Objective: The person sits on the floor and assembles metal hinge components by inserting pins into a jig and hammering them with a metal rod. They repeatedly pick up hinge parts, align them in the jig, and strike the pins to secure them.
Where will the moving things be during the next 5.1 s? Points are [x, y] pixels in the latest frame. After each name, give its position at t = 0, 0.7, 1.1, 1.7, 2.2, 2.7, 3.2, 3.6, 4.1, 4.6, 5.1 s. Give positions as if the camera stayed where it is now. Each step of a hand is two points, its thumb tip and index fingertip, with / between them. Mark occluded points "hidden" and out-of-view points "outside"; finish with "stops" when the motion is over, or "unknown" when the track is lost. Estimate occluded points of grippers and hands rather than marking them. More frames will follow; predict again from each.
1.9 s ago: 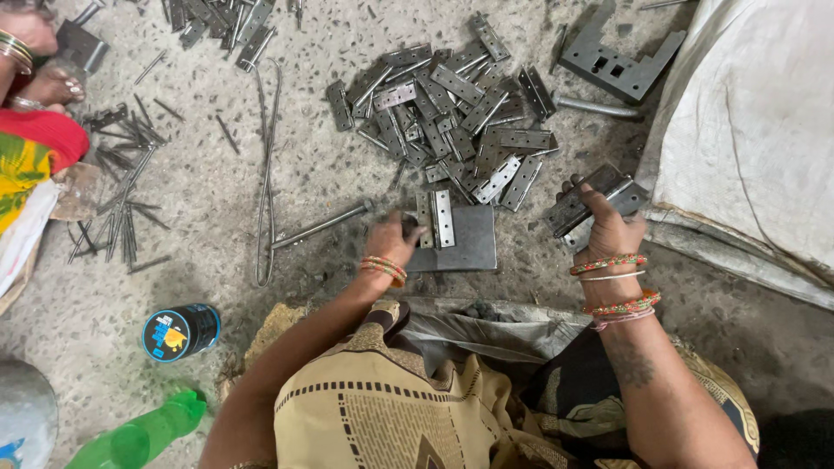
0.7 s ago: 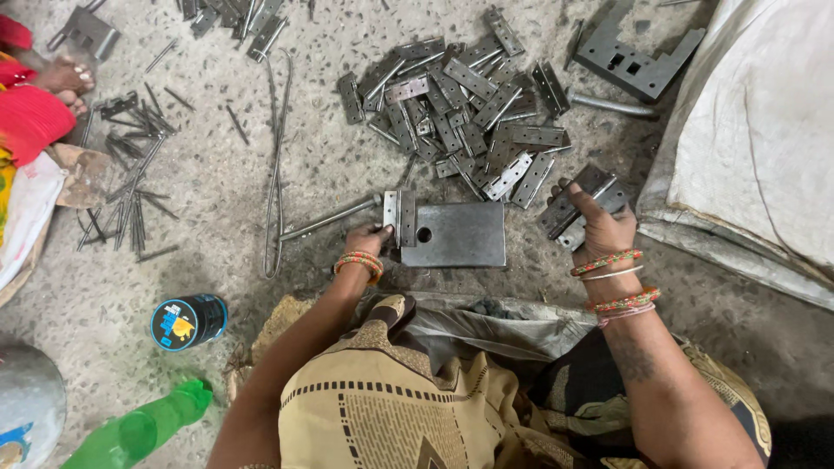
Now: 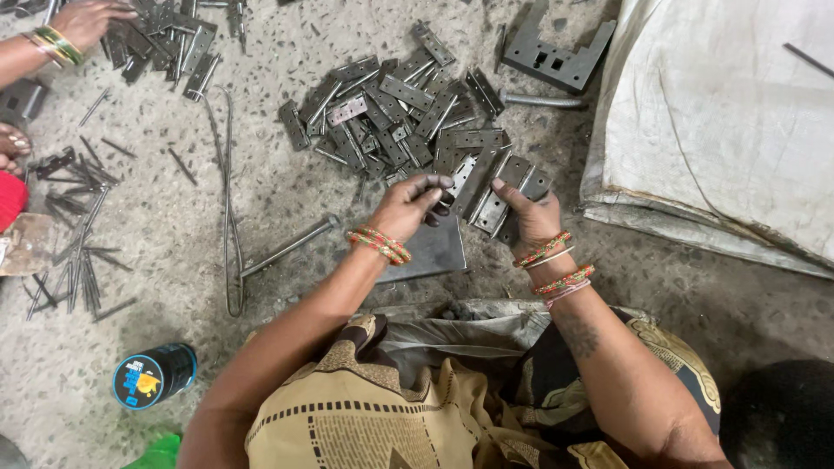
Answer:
stack of metal hinges: [511, 195] [574, 173] [562, 177] [546, 182] [542, 187] [530, 189] [529, 181] [554, 179] [562, 175] [538, 179] [499, 188]
steel hinge: hidden hidden hidden [398, 165] [379, 217] [380, 217] [502, 170] hidden hidden hidden hidden
steel hinge: hidden hidden hidden hidden hidden hidden hidden hidden hidden [403, 165] [481, 172]
left hand: [439, 191]/[450, 186] [450, 195]/[429, 167] [431, 199]/[411, 172] [392, 188]/[405, 177] [377, 233]/[372, 233] [385, 228]/[385, 230] [471, 241]/[520, 216] [405, 199]/[405, 185] [450, 200]/[428, 158] [403, 174]/[392, 164] [471, 191]/[460, 182]
right hand: [496, 180]/[504, 166] [584, 151]/[594, 143] [570, 157]/[579, 153] [551, 164]/[560, 161] [545, 168]/[556, 165] [533, 167]/[541, 162] [533, 163]/[525, 163] [546, 158]/[559, 150] [558, 162]/[572, 157] [542, 164]/[547, 160] [502, 174]/[496, 160]

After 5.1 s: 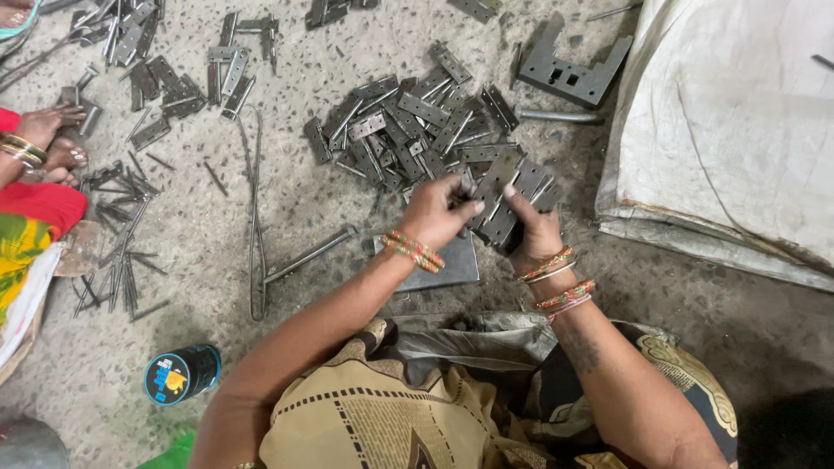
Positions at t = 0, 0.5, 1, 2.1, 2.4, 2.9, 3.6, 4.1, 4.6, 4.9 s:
stack of metal hinges: [513, 202] [463, 229] [450, 237] [456, 236] [458, 238] [454, 241] stops
thick metal rod with head: [310, 255] [310, 255] [310, 255] [319, 251] [319, 251] [356, 224] [436, 236] [435, 244] [429, 244] [413, 239]
left hand: [485, 205]/[474, 196] [475, 253]/[468, 232] [452, 248]/[446, 213] [315, 265]/[307, 255] [296, 263]/[297, 252] [354, 240]/[338, 245] [412, 276]/[412, 255] [418, 279]/[416, 261] [413, 281]/[411, 262] [396, 279]/[396, 263]
right hand: [516, 188]/[511, 175] [457, 227]/[462, 233] [439, 256]/[438, 227] [437, 245]/[442, 221] [441, 248]/[444, 224] [434, 249]/[435, 225] [432, 249]/[438, 232] [436, 249]/[441, 232] [433, 249]/[437, 230] [430, 250]/[434, 230]

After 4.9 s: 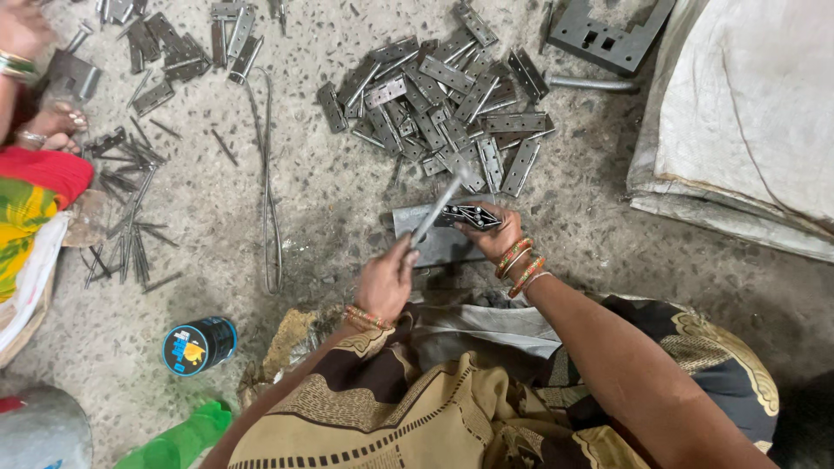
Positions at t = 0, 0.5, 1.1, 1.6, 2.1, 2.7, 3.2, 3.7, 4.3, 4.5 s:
stack of metal hinges: [469, 216] [469, 217] [470, 217] [473, 214] [479, 210] [488, 203] [488, 218] [514, 197] [661, 273] outside
thick metal rod with head: [437, 210] [434, 204] [466, 233] [458, 222] [363, 207] [359, 223] stops
left hand: [414, 251]/[414, 236] [412, 250]/[408, 227] [439, 269]/[437, 246] [439, 257]/[439, 240] [364, 236]/[354, 224] [477, 215]/[466, 177] [482, 225]/[459, 218] [507, 219]/[498, 204] [533, 247]/[528, 237] [491, 256]/[484, 249]
right hand: [449, 222]/[454, 201] [450, 226]/[454, 204] [449, 222]/[460, 198] [454, 222]/[457, 201] [456, 221]/[458, 199] [467, 222]/[470, 200] [474, 212]/[484, 210] [507, 207]/[509, 191] [692, 303]/[691, 274] outside

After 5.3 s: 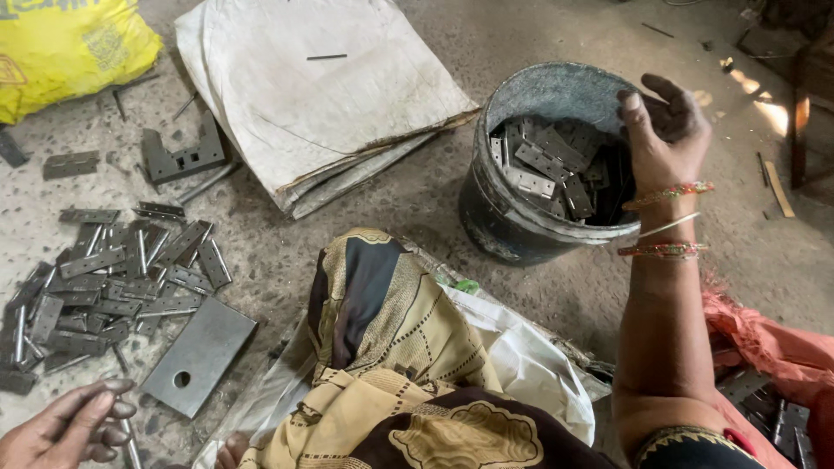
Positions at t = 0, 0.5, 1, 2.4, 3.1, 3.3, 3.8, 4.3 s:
left hand: [101, 404]/[117, 391] [164, 449]/[135, 438] outside outside/[186, 466] outside/[181, 466] outside/[181, 467] [200, 468]/[179, 468] outside
right hand: [626, 102]/[642, 83] [339, 183]/[335, 163] [324, 254]/[326, 242] [327, 253]/[326, 238] [336, 249]/[321, 269] [338, 242]/[318, 254] [339, 238]/[315, 261] [328, 249]/[320, 250]

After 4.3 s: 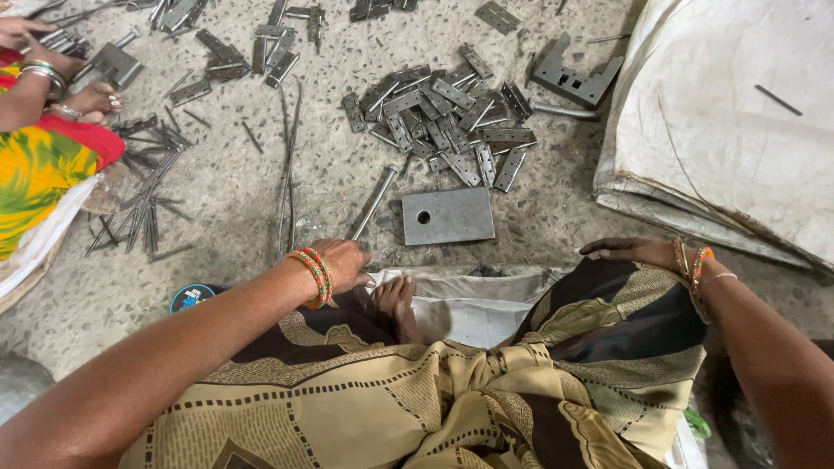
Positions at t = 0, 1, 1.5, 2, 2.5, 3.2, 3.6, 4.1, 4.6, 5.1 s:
steel hinge: [509, 168] [509, 168] [509, 168] [508, 171] [480, 169] [512, 185] [512, 174] [509, 181] [519, 168] [512, 178]
left hand: [367, 283]/[357, 267] [356, 261]/[349, 246] [499, 193]/[496, 181] [506, 186]/[501, 175] [459, 183]/[462, 167] [504, 208]/[496, 196] [491, 193]/[490, 196] [483, 206]/[485, 200] [493, 198]/[490, 187] [493, 199]/[496, 198]
right hand: [590, 257]/[574, 247] [545, 153]/[548, 148] [546, 158]/[550, 152] [548, 160]/[552, 153] [535, 169]/[539, 160] [506, 183]/[509, 186] [509, 177]/[514, 169] [508, 190]/[506, 185] [508, 177]/[513, 169] [510, 180]/[508, 169]

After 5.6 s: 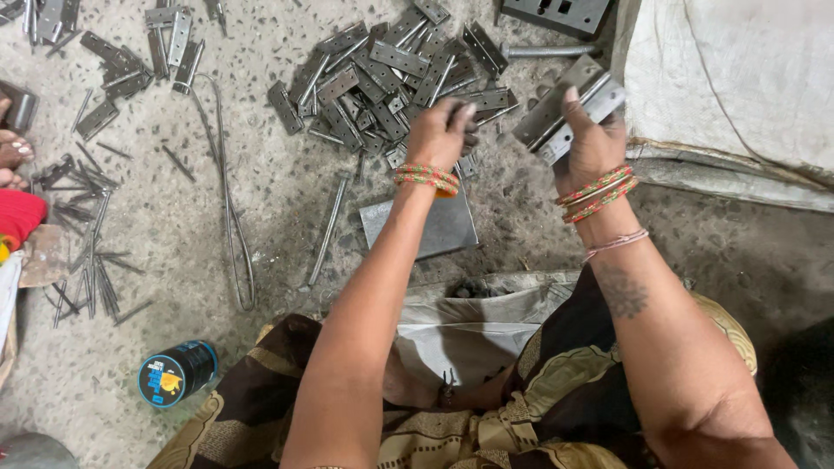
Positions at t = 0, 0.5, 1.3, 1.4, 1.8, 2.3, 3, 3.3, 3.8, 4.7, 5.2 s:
steel hinge: [569, 109] [578, 114] [567, 118] [565, 120] [567, 120] [560, 124] [559, 123] [555, 126] [582, 115] [580, 115] [551, 119]
steel hinge: [465, 163] [459, 136] [437, 101] [424, 134] [444, 198] [436, 183] [452, 182] [460, 201] [464, 205] [474, 191] [459, 107]
left hand: [476, 112]/[470, 109] [482, 160]/[444, 133] [403, 129]/[397, 104] [399, 159]/[392, 134] [435, 229]/[429, 199] [417, 200]/[416, 191] [423, 190]/[424, 175] [436, 215]/[435, 200] [447, 200]/[443, 191] [447, 193]/[434, 187] [429, 124]/[430, 133]
right hand: [565, 94]/[573, 82] [569, 97]/[581, 84] [556, 106]/[571, 95] [555, 107]/[570, 95] [560, 107]/[579, 94] [552, 110]/[565, 103] [550, 109]/[562, 102] [547, 111]/[559, 101] [578, 94]/[591, 85] [574, 97]/[585, 92] [610, 70]/[559, 71]

